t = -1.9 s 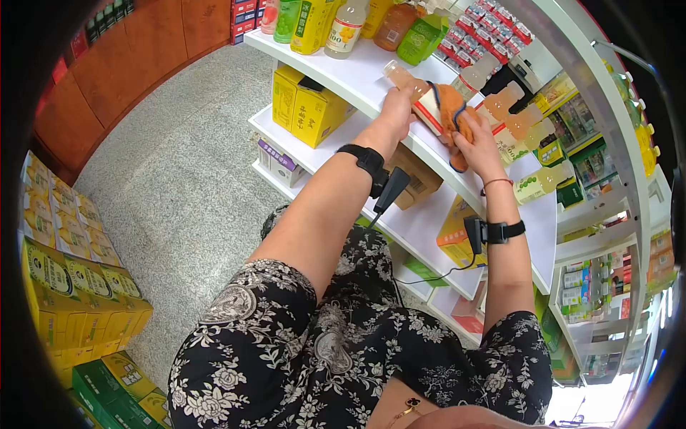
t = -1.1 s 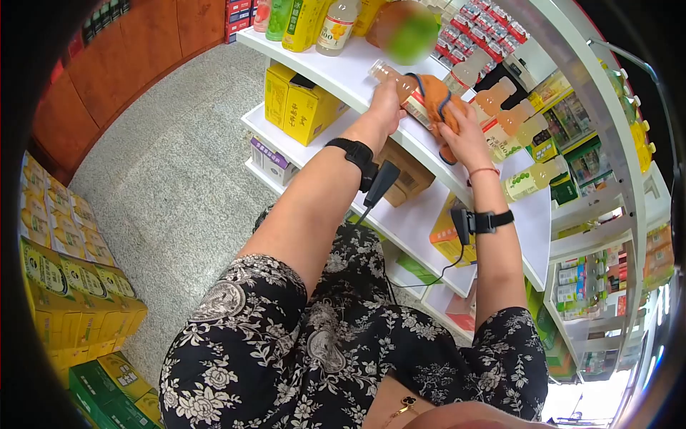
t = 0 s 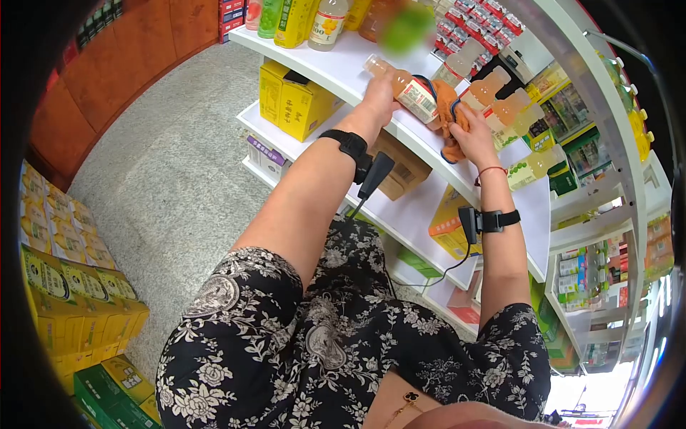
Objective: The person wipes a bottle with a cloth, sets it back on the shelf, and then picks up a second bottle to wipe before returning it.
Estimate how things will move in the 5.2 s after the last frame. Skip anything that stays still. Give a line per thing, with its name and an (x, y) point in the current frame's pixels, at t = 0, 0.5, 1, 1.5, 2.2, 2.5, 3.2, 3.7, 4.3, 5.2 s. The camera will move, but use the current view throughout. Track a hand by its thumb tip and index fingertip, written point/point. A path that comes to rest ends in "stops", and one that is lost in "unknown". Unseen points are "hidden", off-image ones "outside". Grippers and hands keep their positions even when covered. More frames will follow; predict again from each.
orange cloth with blue trim: (449, 113) (407, 81) (447, 112) (411, 82) (410, 79) (423, 92) (406, 78) (450, 116) (422, 93) (426, 96)
peach-colored C100 drink bottle: (408, 92) (400, 92) (411, 94) (395, 84) (396, 80) (403, 89) (394, 79) (409, 93) (401, 87) (403, 88)
right hand: (452, 124)/(456, 103) (409, 79)/(410, 60) (448, 113)/(451, 95) (413, 100)/(417, 77) (412, 88)/(414, 65) (426, 108)/(431, 85) (407, 88)/(410, 64) (455, 125)/(459, 104) (428, 107)/(431, 84) (428, 110)/(431, 87)

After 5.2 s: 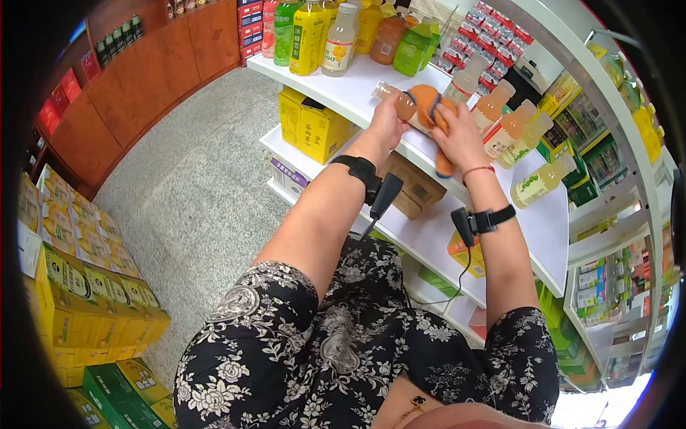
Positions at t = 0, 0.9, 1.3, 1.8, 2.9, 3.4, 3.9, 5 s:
orange cloth with blue trim: (432, 116) (443, 119) (464, 152) (460, 146) (460, 141) (460, 142) (461, 144) (474, 135)
peach-colored C100 drink bottle: (411, 109) (416, 111) (421, 114) (420, 72) (442, 78) stops
cloudy white C100 lemon drink bottle: (339, 44) (339, 44) (339, 44) (339, 44) (339, 44) (344, 46) (343, 54) (420, 123)
left hand: (394, 89)/(411, 95) (398, 91)/(407, 96) (400, 87)/(409, 92) (430, 50)/(417, 45) (385, 27)/(357, 9) (366, 23)/(343, 10) (354, 35)/(331, 22) (411, 93)/(403, 99)
right hand: (435, 129)/(436, 107) (441, 130)/(444, 108) (466, 168)/(473, 150) (468, 170)/(472, 154) (469, 168)/(473, 153) (468, 169)/(471, 154) (468, 170)/(471, 154) (485, 133)/(490, 120)

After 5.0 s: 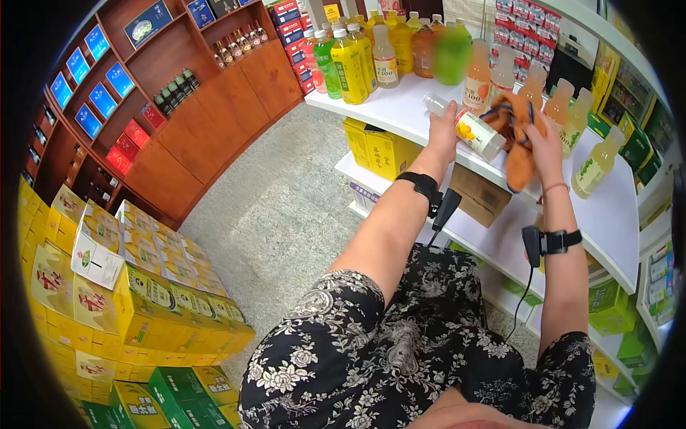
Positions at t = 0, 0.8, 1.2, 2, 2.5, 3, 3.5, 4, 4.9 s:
orange cloth with blue trim: (518, 129) (501, 142) (456, 107) (462, 107) (497, 126) (473, 114) (470, 113) (504, 126) (503, 128)
cloudy white C100 lemon drink bottle: (469, 128) (469, 126) (451, 120) (459, 121) (467, 126) (459, 126) (458, 123) (469, 126) (467, 126)
left hand: (451, 101)/(448, 108) (446, 105)/(457, 107) (441, 101)/(459, 99) (446, 107)/(457, 105) (443, 107)/(456, 110) (437, 107)/(454, 109) (440, 107)/(454, 110) (442, 110)/(453, 115) (443, 113)/(452, 116)
right hand: (527, 125)/(529, 110) (506, 149)/(508, 126) (459, 121)/(456, 99) (461, 122)/(458, 99) (503, 141)/(505, 121) (481, 134)/(479, 113) (478, 131)/(475, 109) (511, 146)/(511, 126) (511, 146)/(512, 128)

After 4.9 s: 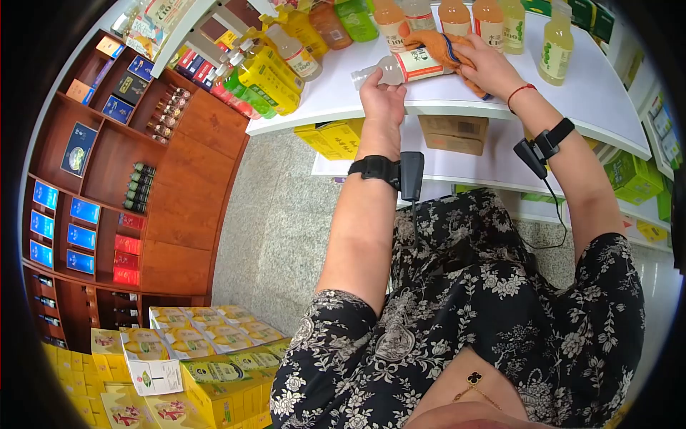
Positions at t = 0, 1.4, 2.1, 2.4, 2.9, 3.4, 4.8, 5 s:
orange cloth with blue trim: (445, 50) (403, 58) (403, 59) (450, 60) (462, 68) (459, 53) (451, 73) (451, 72)
cloudy white C100 lemon drink bottle: (407, 68) (393, 73) (393, 73) (404, 67) (342, 63) (350, 44) (360, 29) (360, 29)
left hand: (376, 68)/(388, 66) (378, 63)/(388, 61) (372, 63)/(389, 63) (377, 65)/(381, 67) (312, 48)/(307, 50) (344, 25)/(326, 29) (272, 80)/(251, 93) (268, 86)/(253, 92)
right hand: (464, 64)/(454, 45) (418, 76)/(405, 58) (415, 78)/(401, 58) (464, 76)/(457, 59) (484, 70)/(483, 55) (481, 65)/(481, 41) (472, 96)/(460, 69) (468, 95)/(459, 70)

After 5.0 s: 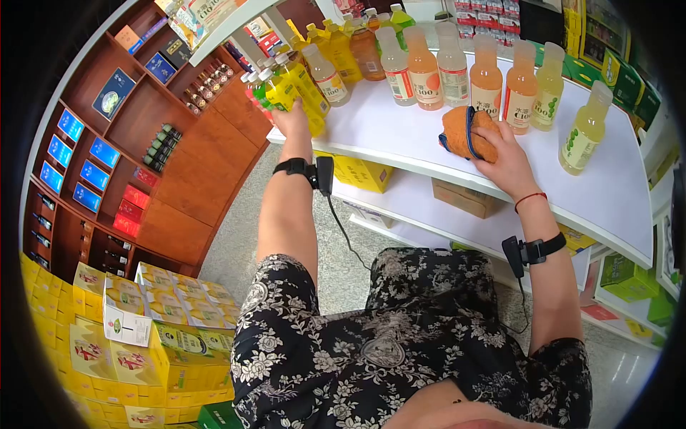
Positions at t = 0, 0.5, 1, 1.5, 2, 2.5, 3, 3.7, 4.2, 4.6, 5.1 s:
orange cloth with blue trim: (468, 133) (471, 132) (459, 99) (424, 118) (472, 139) (422, 82) (441, 121) (383, 77) (437, 119) (416, 120) (400, 121)
yellow drink bottle with white cap: (293, 101) (393, 124) (412, 126) (409, 122) (411, 127) (417, 125) (414, 120) (412, 124) (408, 122) (400, 120) (401, 120)
left hand: (299, 99)/(284, 101) (382, 112)/(392, 109) (401, 114)/(412, 108) (403, 114)/(417, 109) (398, 115)/(414, 110) (402, 113)/(417, 108) (403, 114)/(417, 104) (398, 114)/(414, 105) (393, 118)/(416, 105) (396, 114)/(415, 100) (400, 117)/(417, 105)
right hand: (479, 160)/(477, 132) (484, 157)/(482, 130) (464, 98)/(464, 70) (422, 138)/(423, 101) (476, 162)/(470, 124) (443, 93)/(422, 57) (443, 146)/(451, 113) (397, 89)/(394, 55) (454, 143)/(438, 114) (416, 119)/(411, 75) (417, 151)/(391, 113)

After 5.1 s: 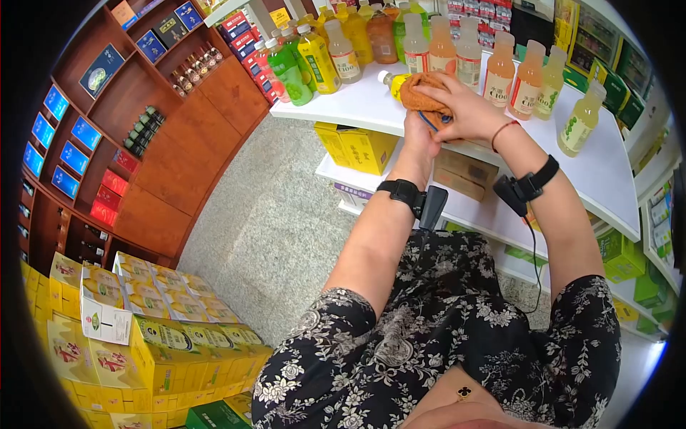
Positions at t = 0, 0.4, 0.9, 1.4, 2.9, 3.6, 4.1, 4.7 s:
orange cloth with blue trim: (426, 97) (466, 107) (418, 84) (472, 113) (434, 94) (430, 84) (476, 113) (427, 85)
yellow drink bottle with white cap: (420, 99) (425, 99) (431, 109) (427, 103) (439, 109) (443, 107) (435, 100) (442, 110)
left hand: (418, 96)/(433, 88) (422, 91)/(424, 87) (403, 91)/(423, 78) (406, 96)/(423, 84) (424, 96)/(433, 85) (426, 96)/(436, 88) (423, 97)/(431, 92) (429, 99)/(432, 90)
right hand: (439, 127)/(418, 89) (476, 126)/(461, 91) (427, 97)/(420, 65) (483, 134)/(472, 98) (448, 112)/(434, 81) (440, 98)/(429, 69) (488, 131)/(474, 98) (440, 101)/(426, 72)

